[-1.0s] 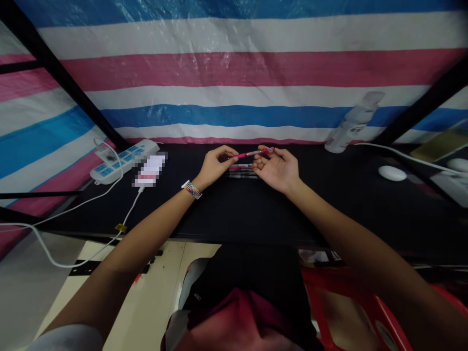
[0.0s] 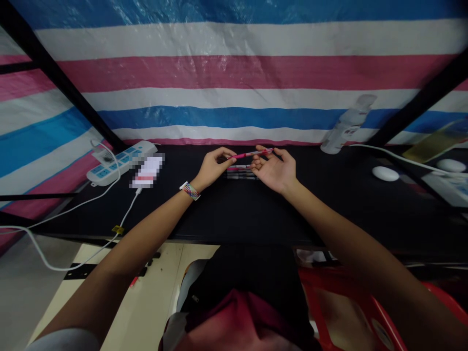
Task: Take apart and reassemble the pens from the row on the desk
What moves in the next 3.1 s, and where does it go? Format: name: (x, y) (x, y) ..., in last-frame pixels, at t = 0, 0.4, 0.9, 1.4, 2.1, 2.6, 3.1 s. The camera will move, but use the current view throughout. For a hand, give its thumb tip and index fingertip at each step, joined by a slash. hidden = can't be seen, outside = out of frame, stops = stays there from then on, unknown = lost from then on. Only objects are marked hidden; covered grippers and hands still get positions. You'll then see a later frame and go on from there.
pink pen: (252, 154) (250, 153) (250, 152) (248, 153) (242, 163) stops
left hand: (236, 159)/(236, 156) (236, 158)/(234, 155) (235, 158)/(234, 156) (234, 157)/(232, 155) (226, 162)/(231, 161) (224, 163)/(230, 161) (231, 155)/(232, 153)
right hand: (272, 147)/(259, 147) (271, 146)/(259, 145) (269, 145)/(257, 146) (266, 142)/(257, 147) (258, 162)/(250, 163) (254, 164)/(249, 165) (257, 156)/(253, 150)

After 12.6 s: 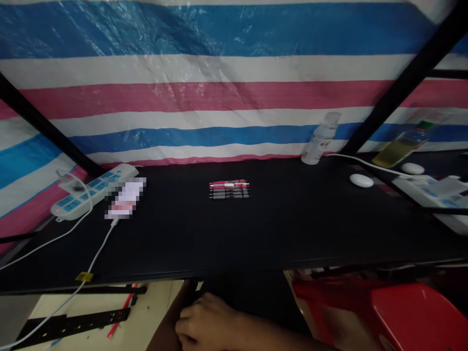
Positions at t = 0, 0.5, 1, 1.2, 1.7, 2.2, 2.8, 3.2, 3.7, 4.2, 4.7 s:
right hand: (176, 349)/(183, 337) (176, 350)/(185, 337) (205, 304)/(199, 316) (240, 226)/(233, 227) (250, 183)/(249, 176) (240, 174)/(238, 171) (237, 185)/(232, 183) (235, 192)/(229, 194) (235, 192)/(230, 194) (234, 191)/(229, 193) (223, 212)/(225, 215)

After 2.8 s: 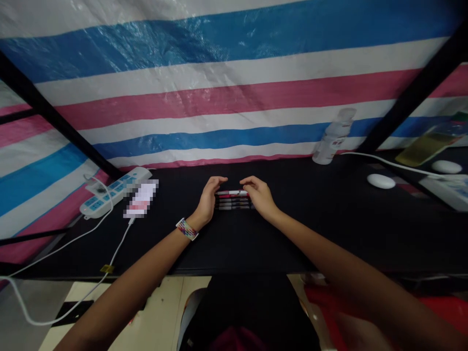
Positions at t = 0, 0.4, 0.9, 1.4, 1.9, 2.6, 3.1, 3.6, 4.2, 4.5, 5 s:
black and clear pen: (235, 208) (235, 208) (235, 208) (235, 208) (234, 200) (233, 191) (232, 187) (226, 188) (227, 187) (227, 184) (231, 176)
left hand: (218, 180)/(225, 181) (227, 190)/(232, 192) (227, 193)/(233, 193) (228, 193)/(233, 193) (228, 194)/(232, 193) (227, 191)/(237, 187) (225, 188)/(233, 181) (227, 186)/(228, 183) (223, 179)/(221, 184) (218, 175)/(217, 188) (213, 175)/(214, 172)
right hand: (244, 187)/(239, 185) (243, 193)/(236, 195) (242, 194)/(238, 195) (241, 192)/(237, 195) (230, 213)/(232, 216) (239, 188)/(241, 187) (244, 179)/(246, 183) (244, 180)/(244, 179) (244, 180)/(244, 176) (247, 178)/(246, 175) (258, 170)/(258, 169)

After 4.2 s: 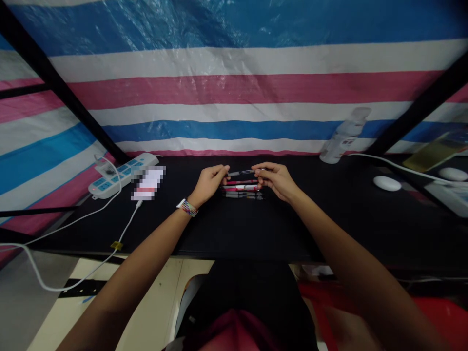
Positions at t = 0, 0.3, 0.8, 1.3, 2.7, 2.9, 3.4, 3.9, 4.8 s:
black and clear pen: (241, 173) (240, 170) (243, 163) (244, 164) (242, 169) (244, 169) (247, 166) stops
left hand: (232, 169)/(229, 174) (227, 164)/(225, 178) (221, 164)/(222, 162) (225, 166)/(226, 164) (231, 170)/(231, 161) (232, 169)/(232, 169) (232, 167)/(233, 166) (236, 173)/(235, 170) (235, 171)/(233, 168)
right hand: (253, 171)/(252, 168) (256, 170)/(254, 166) (267, 162)/(267, 161) (264, 164)/(264, 163) (255, 168)/(254, 166) (257, 168)/(254, 165) (265, 163)/(256, 160) (265, 160)/(258, 157) (269, 156)/(260, 155)

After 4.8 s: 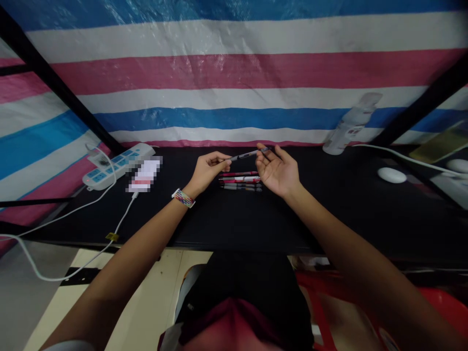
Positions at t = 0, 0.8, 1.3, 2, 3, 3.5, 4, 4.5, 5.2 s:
black and clear pen: (247, 155) (246, 155) (245, 157) (241, 160) (237, 171) (242, 171) stops
left hand: (233, 161)/(231, 159) (234, 163)/(232, 161) (234, 163)/(231, 162) (232, 161)/(231, 160) (239, 179)/(239, 169) (237, 177)/(239, 170) (232, 161)/(236, 165) (243, 179)/(246, 172) (254, 195)/(251, 163)
right hand: (269, 145)/(260, 145) (261, 152)/(258, 144) (262, 152)/(259, 148) (256, 157)/(258, 159) (242, 177)/(243, 162) (246, 169)/(243, 168) (255, 165)/(247, 163) (249, 171)/(244, 169) (254, 182)/(252, 187)

